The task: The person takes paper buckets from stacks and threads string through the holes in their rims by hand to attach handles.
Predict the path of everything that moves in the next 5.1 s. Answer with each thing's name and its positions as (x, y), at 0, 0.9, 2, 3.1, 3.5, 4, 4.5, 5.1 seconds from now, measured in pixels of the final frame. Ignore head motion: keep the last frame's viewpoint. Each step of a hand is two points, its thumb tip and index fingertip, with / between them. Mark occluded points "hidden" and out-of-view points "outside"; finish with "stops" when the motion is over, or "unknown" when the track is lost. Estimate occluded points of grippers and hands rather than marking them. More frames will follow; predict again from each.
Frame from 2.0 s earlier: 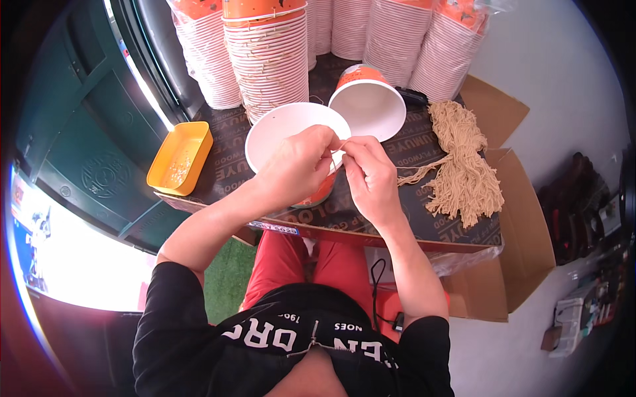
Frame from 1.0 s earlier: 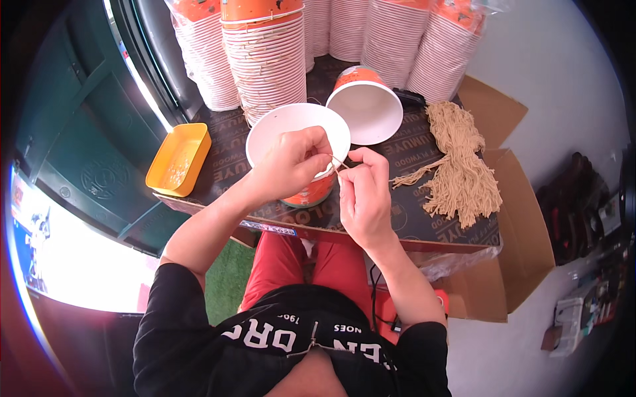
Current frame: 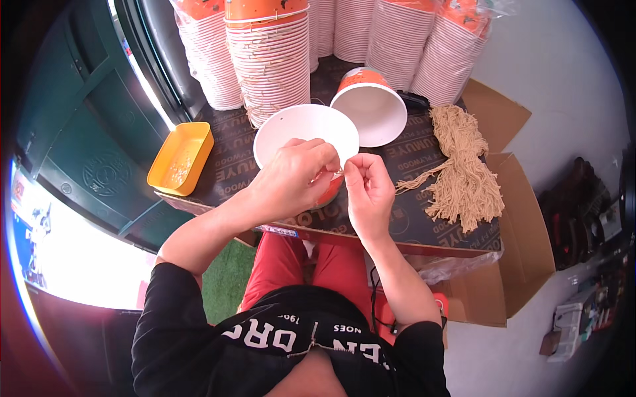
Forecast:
piece of tan string: (340, 174) (340, 171) (367, 184) (377, 165) (371, 167) (365, 169) (363, 164) (362, 160)
left hand: (325, 172)/(327, 169) (331, 167)/(335, 160) (285, 142)/(298, 140) (364, 256)/(356, 242) (369, 250)/(365, 242) (328, 246)/(326, 241) (282, 185)/(284, 176) (327, 226)/(318, 216)
right hand: (345, 165)/(347, 166) (347, 170)/(341, 171) (379, 193)/(376, 191) (409, 192)/(394, 198) (391, 200)/(378, 205) (340, 244)/(341, 231) (337, 224)/(339, 227) (338, 225)/(341, 227)

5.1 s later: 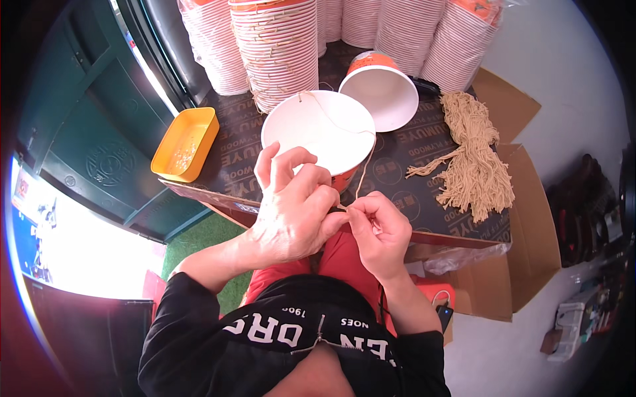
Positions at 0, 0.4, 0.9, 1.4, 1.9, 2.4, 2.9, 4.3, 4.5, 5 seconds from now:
piece of tan string: (375, 143) (375, 144) (375, 142) (375, 138) (375, 135) (377, 134) (366, 135) (360, 149) (364, 147) (365, 142)
left hand: (337, 212)/(327, 201) (335, 204)/(331, 203) (301, 180)/(310, 173) (298, 174)/(302, 170) (320, 161)/(343, 147) (338, 171)/(341, 171) (331, 143)/(322, 151) (343, 200)/(350, 189) (327, 200)/(330, 198) (323, 205)/(322, 201)
right hand: (349, 211)/(352, 212) (343, 213)/(347, 211) (351, 191)/(355, 198) (349, 187)/(355, 193) (346, 181)/(352, 185) (347, 178)/(354, 182) (354, 182)/(360, 171) (367, 192)/(364, 188) (367, 190)/(365, 186) (343, 204)/(344, 204)

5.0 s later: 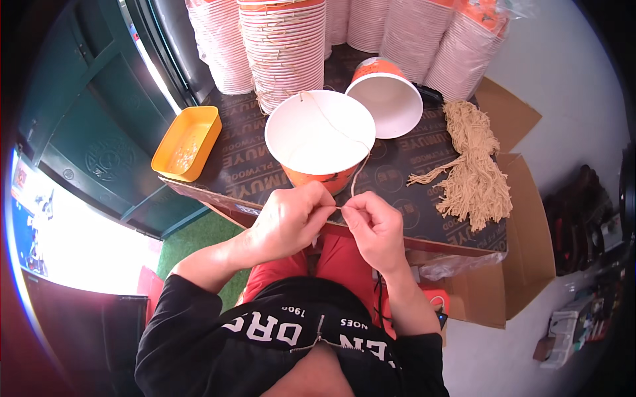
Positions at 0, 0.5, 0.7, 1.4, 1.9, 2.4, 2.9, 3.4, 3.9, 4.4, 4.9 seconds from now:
piece of tan string: (369, 150) (367, 149) (367, 150) (368, 149) (368, 148) (369, 143) (368, 138) (364, 134) (362, 143) (354, 137) (356, 147)
left hand: (325, 211)/(324, 207) (337, 197)/(330, 221) (335, 202)/(328, 218) (323, 213)/(323, 212) (315, 205)/(313, 196) (311, 209)/(310, 206) (323, 150)/(344, 139) (332, 157)/(326, 158) (345, 152)/(341, 159) (351, 161)/(350, 160) (351, 160)/(348, 159)
right hand: (345, 210)/(346, 210) (344, 212)/(345, 211) (345, 212)/(344, 212) (339, 214)/(341, 215) (349, 193)/(355, 199) (347, 186)/(354, 193) (344, 178)/(351, 183) (350, 180)/(357, 174) (361, 177)/(360, 168) (363, 139)/(357, 129) (360, 161)/(363, 154)

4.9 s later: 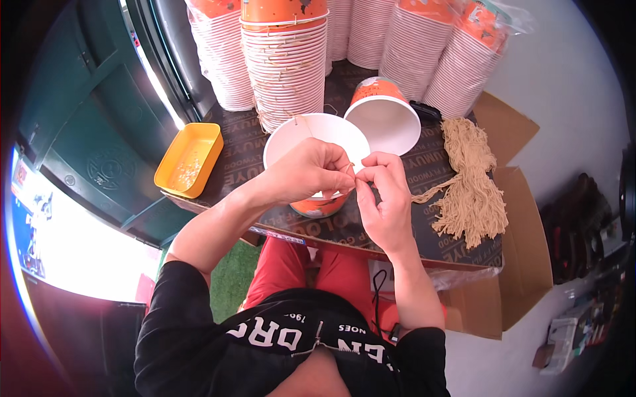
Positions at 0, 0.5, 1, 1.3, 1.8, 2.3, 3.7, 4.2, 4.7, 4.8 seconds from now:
piece of tan string: (354, 172) (348, 173) (345, 173) (347, 176) (346, 185) (341, 185) (352, 174) stops
left hand: (349, 184)/(347, 183) (344, 189)/(342, 182) (338, 178)/(335, 174) (340, 181)/(337, 176) (336, 170)/(331, 170) (336, 167)/(331, 167) (331, 205)/(334, 200) (332, 202)/(334, 198) (329, 194)/(333, 191) (329, 197)/(334, 196)
right hand: (358, 185)/(360, 179) (358, 182)/(358, 177) (350, 182)/(348, 174) (351, 182)/(351, 176) (354, 194)/(358, 191) (360, 196)/(352, 195) (349, 194)/(356, 192) (347, 197)/(348, 194) (348, 199)/(344, 203) (350, 198)/(345, 202)

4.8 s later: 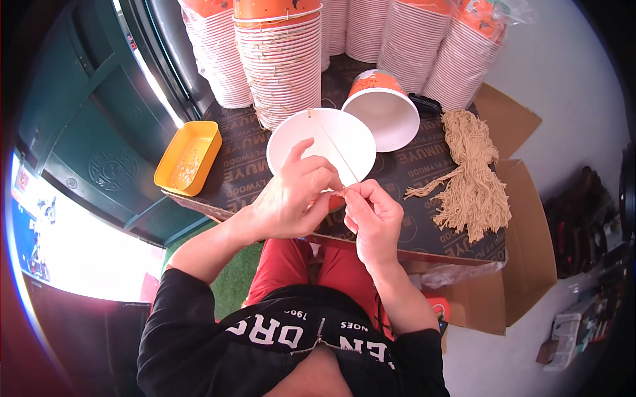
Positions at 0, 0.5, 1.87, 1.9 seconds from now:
orange and white paper bucket: (321, 157) (322, 157) (279, 151) (268, 144)
piece of tan string: (351, 172) (360, 164) (269, 214) (258, 204)
left hand: (328, 192)/(332, 190) (328, 196)/(329, 193) (232, 122)/(225, 125) (217, 114)/(211, 115)
right hand: (348, 192)/(343, 197) (348, 190)/(354, 189) (421, 203)/(414, 205) (420, 204)/(413, 207)

